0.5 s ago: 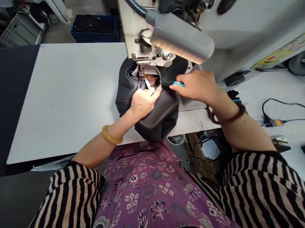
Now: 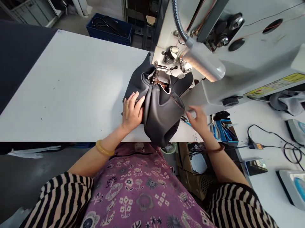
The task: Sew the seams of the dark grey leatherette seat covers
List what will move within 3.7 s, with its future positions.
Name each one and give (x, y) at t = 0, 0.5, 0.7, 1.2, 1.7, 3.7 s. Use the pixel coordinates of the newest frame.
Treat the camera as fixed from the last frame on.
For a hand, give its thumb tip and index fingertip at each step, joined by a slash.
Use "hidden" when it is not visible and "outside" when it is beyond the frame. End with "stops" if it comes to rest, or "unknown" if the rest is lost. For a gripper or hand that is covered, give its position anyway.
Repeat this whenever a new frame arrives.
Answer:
dark grey leatherette seat cover: (157, 106) (156, 102) (155, 102) (146, 103) (150, 105) (156, 101)
left hand: (142, 107)/(146, 98) (148, 124)/(157, 117) (147, 121)/(158, 117) (125, 110)/(126, 114) (132, 97)/(146, 90) (138, 86)/(147, 88)
right hand: (185, 113)/(185, 108) (171, 78)/(173, 82) (174, 90)/(166, 88) unknown

